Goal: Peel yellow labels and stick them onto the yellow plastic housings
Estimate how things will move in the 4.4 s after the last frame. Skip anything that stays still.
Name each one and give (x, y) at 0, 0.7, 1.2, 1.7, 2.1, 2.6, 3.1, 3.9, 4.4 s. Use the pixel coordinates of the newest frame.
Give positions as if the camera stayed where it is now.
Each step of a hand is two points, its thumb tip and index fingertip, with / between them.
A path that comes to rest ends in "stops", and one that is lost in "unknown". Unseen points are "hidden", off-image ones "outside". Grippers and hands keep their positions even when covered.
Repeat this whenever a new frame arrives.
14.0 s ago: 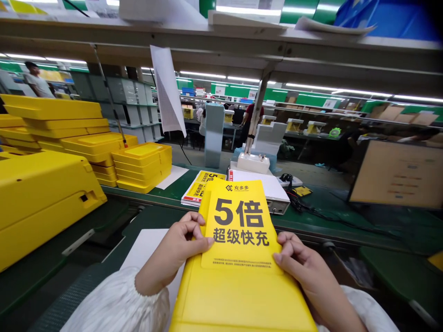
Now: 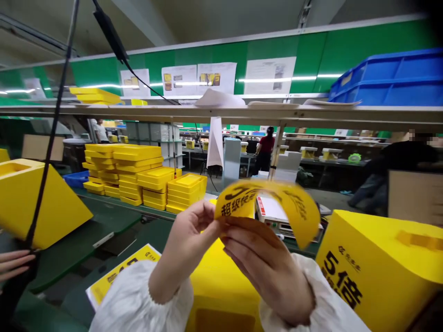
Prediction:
yellow plastic housing: (221, 290) (221, 290) (221, 290) (221, 290) (221, 290) (221, 290) (221, 290) (221, 290) (225, 258)
yellow printed label: (267, 205) (220, 233) (234, 218) (229, 221) (229, 221) (228, 222) (228, 221) (229, 221) (224, 223)
right hand: (237, 250)/(224, 239) (254, 229)/(257, 223) (246, 229)/(256, 237) (248, 237)/(259, 246) (247, 238)/(258, 246) (247, 238)/(258, 247) (246, 238)/(257, 247) (246, 240)/(257, 248) (228, 243)/(220, 231)

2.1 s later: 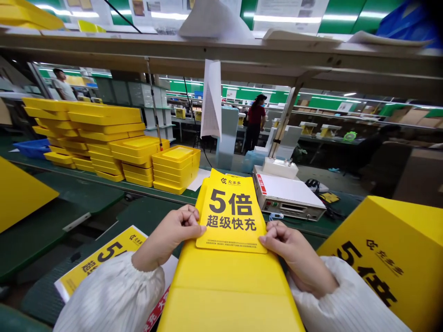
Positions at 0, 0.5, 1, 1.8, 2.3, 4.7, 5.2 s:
yellow plastic housing: (230, 272) (230, 272) (230, 272) (230, 272) (224, 252) (237, 273) (237, 273)
yellow printed label: (102, 260) (102, 260) (102, 260) (102, 260) (102, 260) (65, 320) outside
white backing sheet with red strip: (161, 281) (161, 281) (161, 281) (161, 281) (161, 281) outside outside
left hand: (207, 229)/(192, 233) (207, 229)/(191, 235) (206, 230)/(191, 234) (207, 232)/(192, 235) (197, 247)/(189, 224) outside unknown
right hand: (259, 237)/(270, 245) (258, 237)/(270, 246) (258, 237)/(270, 246) (255, 238)/(269, 247) (233, 250)/(219, 229) unknown

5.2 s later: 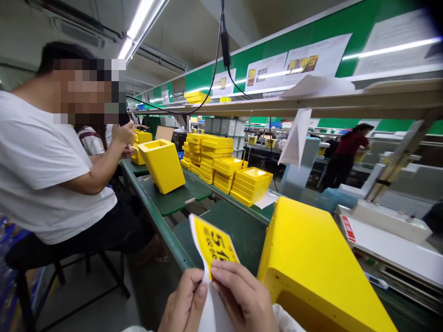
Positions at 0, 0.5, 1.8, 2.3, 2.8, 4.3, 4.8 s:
yellow printed label: (216, 247) (240, 266) (340, 163) (325, 195) (322, 217) stops
white backing sheet with red strip: (213, 290) hidden (251, 255) stops
right hand: (218, 287)/(209, 274) (248, 243)/(243, 250) (375, 211)/(381, 210) (354, 227)/(355, 240) (350, 245)/(362, 264) stops

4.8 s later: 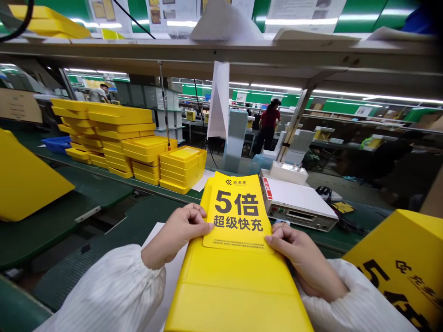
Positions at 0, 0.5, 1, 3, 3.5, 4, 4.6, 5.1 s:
yellow plastic housing: (237, 272) (237, 272) (235, 266) (218, 247) (217, 249) (216, 250) (265, 261) (348, 292)
yellow printed label: (237, 212) (238, 214) (235, 218) hidden hidden hidden hidden (268, 263)
left hand: (216, 226)/(198, 231) (216, 226)/(198, 231) (213, 226)/(195, 215) unknown
right hand: (265, 237)/(278, 247) (263, 235)/(277, 246) (266, 237)/(279, 241) (271, 266)/(268, 245) unknown

